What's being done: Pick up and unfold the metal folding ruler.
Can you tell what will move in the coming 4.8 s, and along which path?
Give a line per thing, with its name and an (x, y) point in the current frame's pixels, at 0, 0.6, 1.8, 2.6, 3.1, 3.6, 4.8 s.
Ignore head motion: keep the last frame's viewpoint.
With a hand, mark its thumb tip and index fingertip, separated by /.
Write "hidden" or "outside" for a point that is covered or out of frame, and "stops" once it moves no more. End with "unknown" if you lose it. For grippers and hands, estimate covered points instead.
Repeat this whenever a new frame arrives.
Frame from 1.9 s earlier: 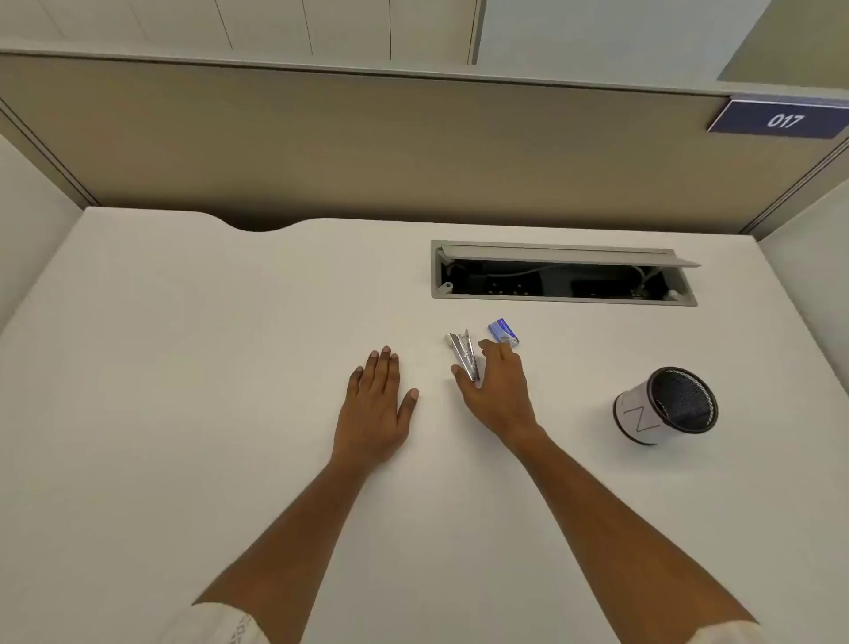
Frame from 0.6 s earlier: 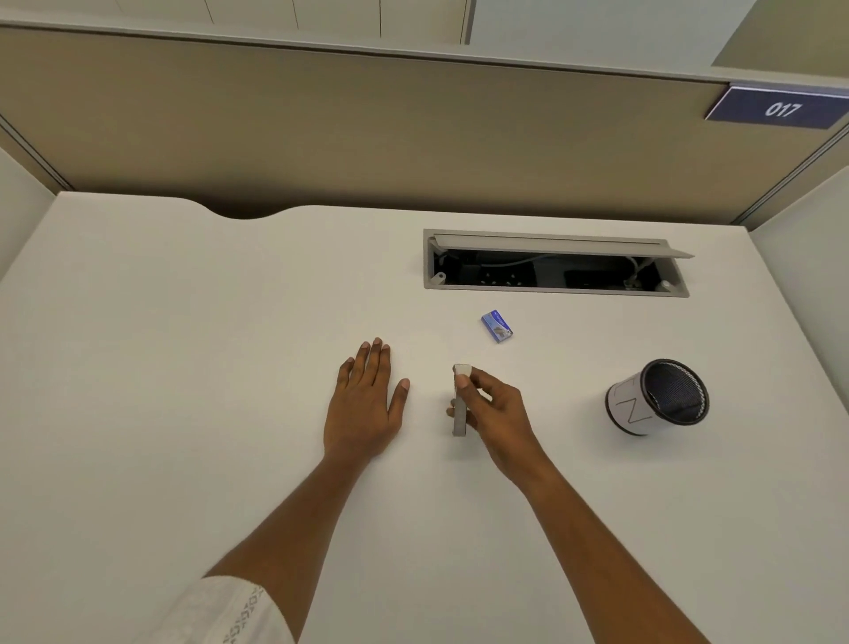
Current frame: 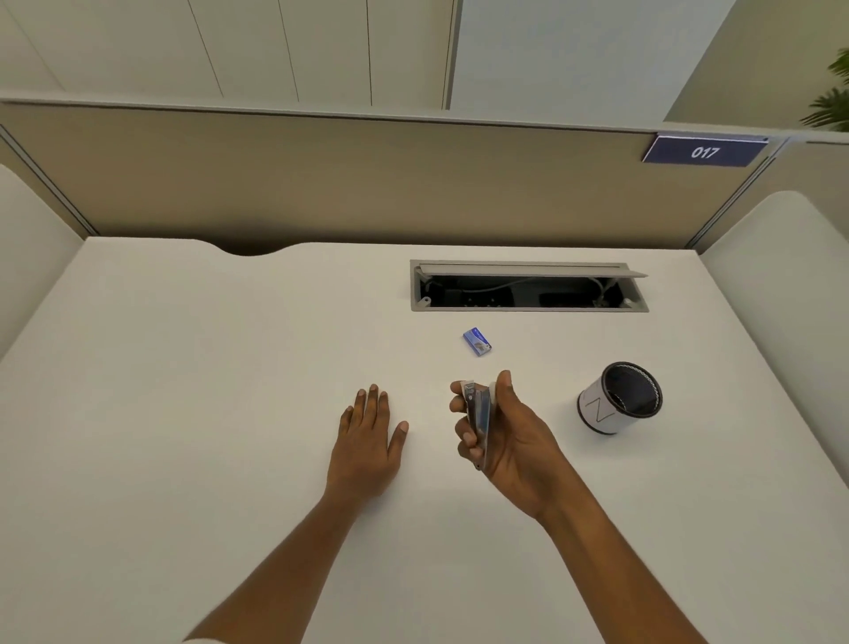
silver metal hinged stapler: (479, 420) (494, 442) (485, 474) (495, 479) (494, 491) (495, 491) (484, 483)
left hand: (399, 424)/(379, 391) (437, 391)/(462, 377) (438, 438)/(450, 410) (442, 443)/(452, 412) (443, 450)/(455, 418) (444, 450)/(454, 419) (440, 442)/(450, 412)
right hand: (499, 373)/(446, 389) (509, 369)/(453, 400) (487, 400)/(446, 453) (501, 404)/(446, 452) (501, 417)/(447, 456) (496, 418)/(449, 458) (481, 412)/(439, 442)

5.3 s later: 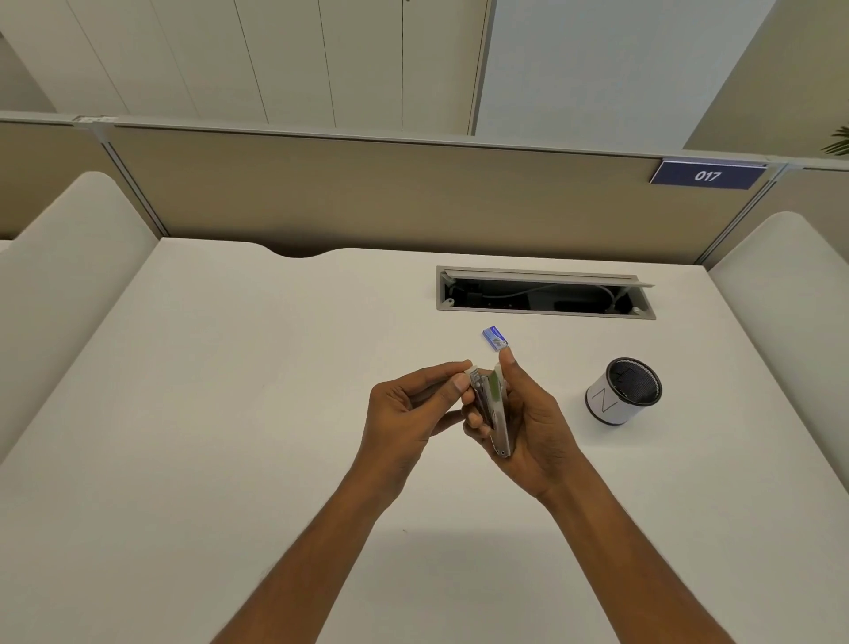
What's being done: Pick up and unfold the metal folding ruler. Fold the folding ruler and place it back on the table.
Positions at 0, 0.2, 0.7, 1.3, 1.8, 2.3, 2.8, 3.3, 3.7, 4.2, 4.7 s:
silver metal hinged stapler: (494, 410) (492, 407) (471, 402) (475, 415) (472, 414) (475, 415) (476, 411) (480, 410) (470, 394) (457, 403) (461, 426)
left hand: (461, 378)/(468, 359) (477, 385)/(467, 347) (470, 379)/(466, 368) (466, 390)/(470, 389) (461, 390)/(467, 386) (463, 391)/(469, 387) (448, 374)/(456, 375) (446, 383)/(448, 365) (420, 366)/(427, 350) (412, 375)/(420, 357) (432, 383)/(443, 363)
right hand: (500, 353)/(456, 376) (498, 350)/(452, 360) (481, 367)/(458, 363) (476, 397)/(466, 385) (477, 399)/(470, 383) (472, 403)/(464, 383) (492, 388)/(488, 374) (504, 391)/(500, 372) (506, 413)/(510, 392) (495, 426)/(496, 400) (445, 383)/(424, 366)

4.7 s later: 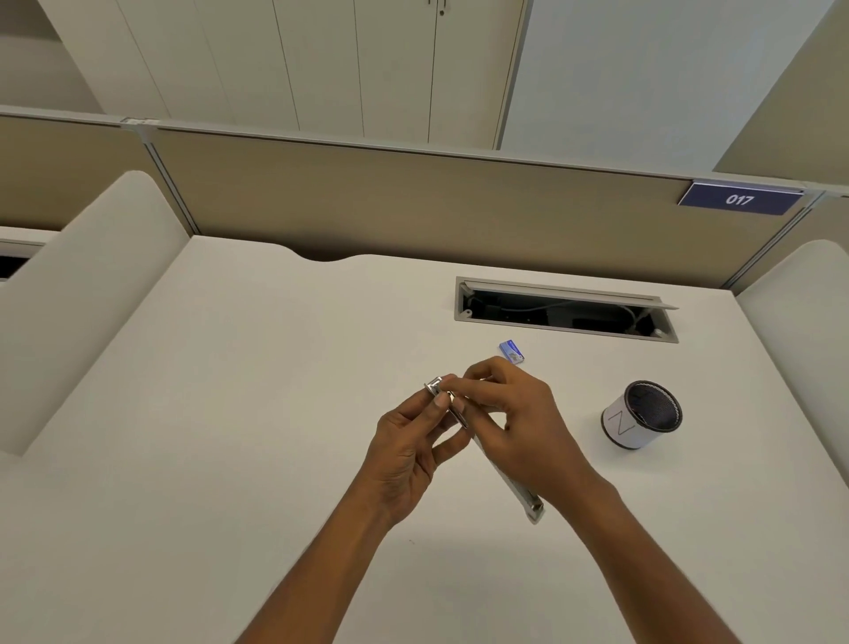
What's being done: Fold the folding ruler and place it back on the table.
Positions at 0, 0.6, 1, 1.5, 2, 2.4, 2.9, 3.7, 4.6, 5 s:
silver metal hinged stapler: (475, 441) (481, 471) (483, 477) (477, 444) (476, 429) (477, 450) (484, 458) (487, 465) (490, 475) (490, 482)
left hand: (449, 396)/(460, 376) (450, 398)/(462, 383) (451, 402)/(463, 387) (450, 392)/(463, 375) (442, 384)/(454, 367) (457, 391)/(461, 371) (464, 397)/(471, 380) (466, 402)/(474, 385) (469, 408)/(477, 391) (468, 415)/(478, 397)
right hand: (461, 397)/(441, 378) (455, 412)/(448, 404) (454, 418)/(461, 416) (470, 408)/(472, 396) (495, 422)/(486, 418) (484, 416)/(473, 411) (464, 370)/(468, 367) (472, 383)/(465, 377) (472, 388)/(467, 385) (468, 397)/(462, 394)

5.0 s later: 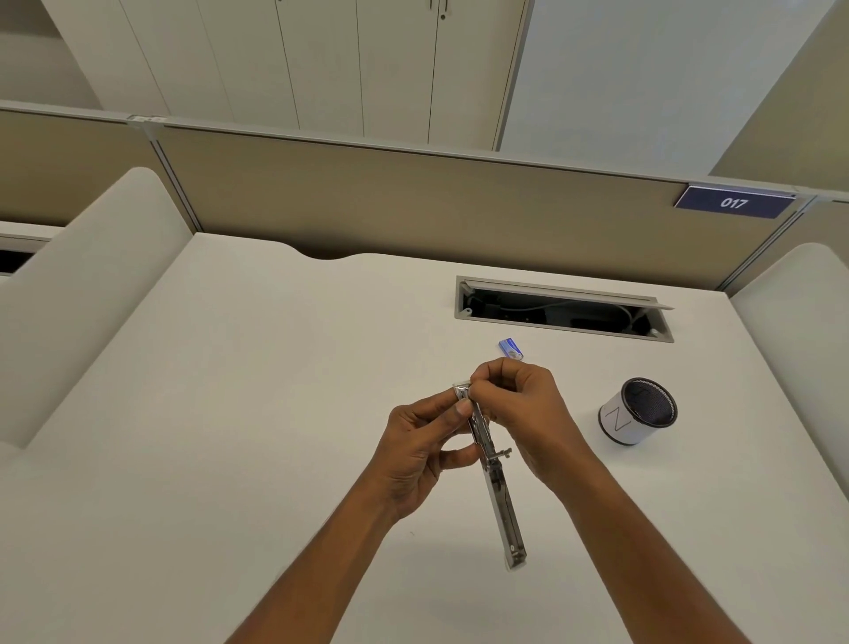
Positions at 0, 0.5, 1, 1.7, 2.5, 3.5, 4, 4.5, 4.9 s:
silver metal hinged stapler: (492, 470) (484, 464) (477, 458) (481, 451) (485, 453) (472, 466) (463, 477) (465, 487) (470, 489)
left hand: (472, 405)/(481, 388) (464, 399)/(472, 385) (458, 394)/(468, 378) (462, 392)/(473, 378) (463, 394)/(474, 379) (478, 396)/(480, 387) (498, 413)/(481, 414) (490, 424)/(478, 426) (491, 428)/(484, 430)
right hand: (471, 389)/(465, 385) (478, 388)/(467, 382) (507, 358)/(487, 339) (519, 368)/(456, 362) (518, 378)/(459, 366) (538, 371)/(467, 376) (490, 396)/(440, 398) (475, 412)/(446, 411) (490, 416)/(453, 410)

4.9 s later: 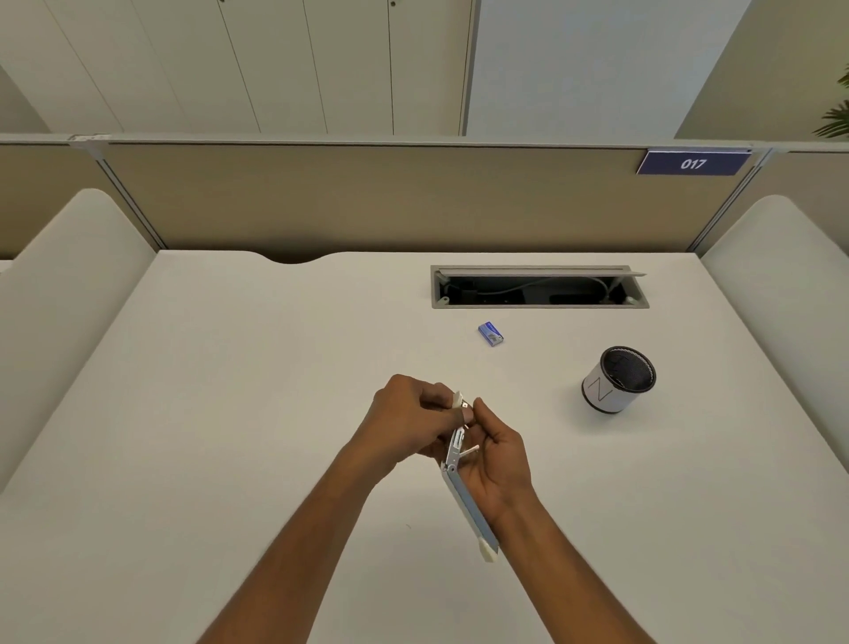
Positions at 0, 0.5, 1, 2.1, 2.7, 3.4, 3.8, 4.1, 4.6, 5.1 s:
silver metal hinged stapler: (455, 477) (454, 455) (478, 439) (476, 424) (466, 429) (463, 407) (447, 385) (440, 385) (428, 408) (426, 411)
left hand: (470, 414)/(463, 416) (458, 387)/(469, 386) (463, 377)/(474, 374) (447, 385)/(454, 379) (434, 393)/(441, 388) (430, 374)/(434, 369) (405, 362)/(408, 359) (386, 370)/(394, 371) (380, 407)/(383, 406) (377, 414)/(385, 407)
right hand: (470, 402)/(431, 400) (482, 393)/(447, 386) (505, 460)/(489, 454) (625, 358)/(619, 347) (639, 361)/(623, 358) (529, 373)/(527, 374) (476, 409)/(477, 401) (472, 395)/(467, 385) (461, 411)/(456, 404) (465, 415)/(461, 408)

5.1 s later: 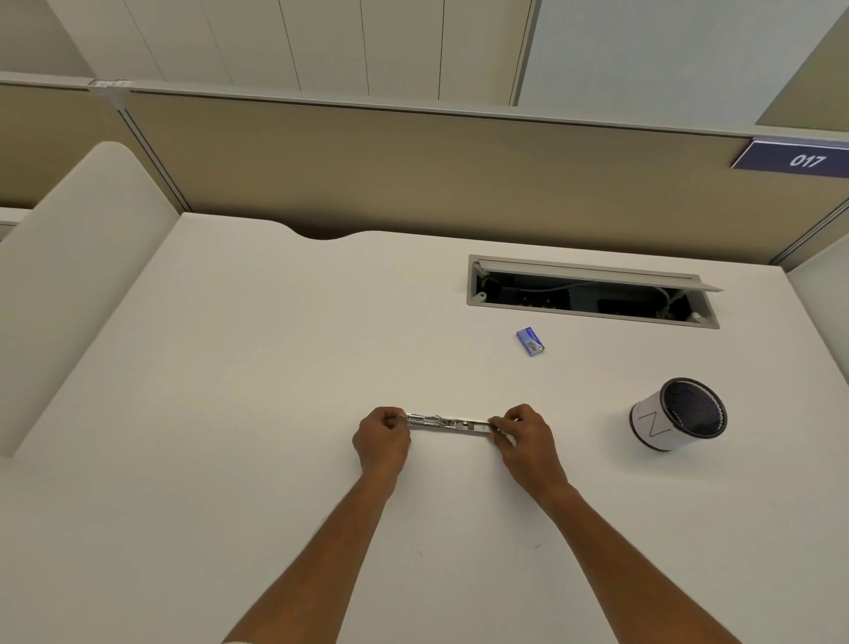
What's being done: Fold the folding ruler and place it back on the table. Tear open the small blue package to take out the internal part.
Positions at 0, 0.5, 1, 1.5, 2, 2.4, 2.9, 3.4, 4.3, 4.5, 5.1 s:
silver metal hinged stapler: (450, 424) (450, 425) (453, 425) (471, 425) stops
small blue box: (531, 341) (531, 341) (531, 341) (531, 341) (531, 341) (533, 341) (523, 346) (523, 346) (514, 350) stops
left hand: (396, 421)/(406, 416) (395, 423)/(407, 417) (395, 418)/(397, 411) (430, 342)/(433, 355) (498, 314)/(498, 323) (516, 326)/(515, 323) (518, 340)/(507, 349) (518, 341)/(510, 345) (506, 347)/(496, 351) (498, 345)/(490, 350) (505, 343)/(494, 348)
right hand: (494, 434)/(489, 425) (494, 435)/(488, 424) (493, 436)/(491, 423) (521, 374)/(540, 360) (538, 355)/(557, 345) (531, 356)/(547, 345) (538, 355)/(538, 339) (542, 355)/(540, 343) (539, 359)/(537, 345) (540, 358)/(538, 346) (535, 350)/(546, 334)

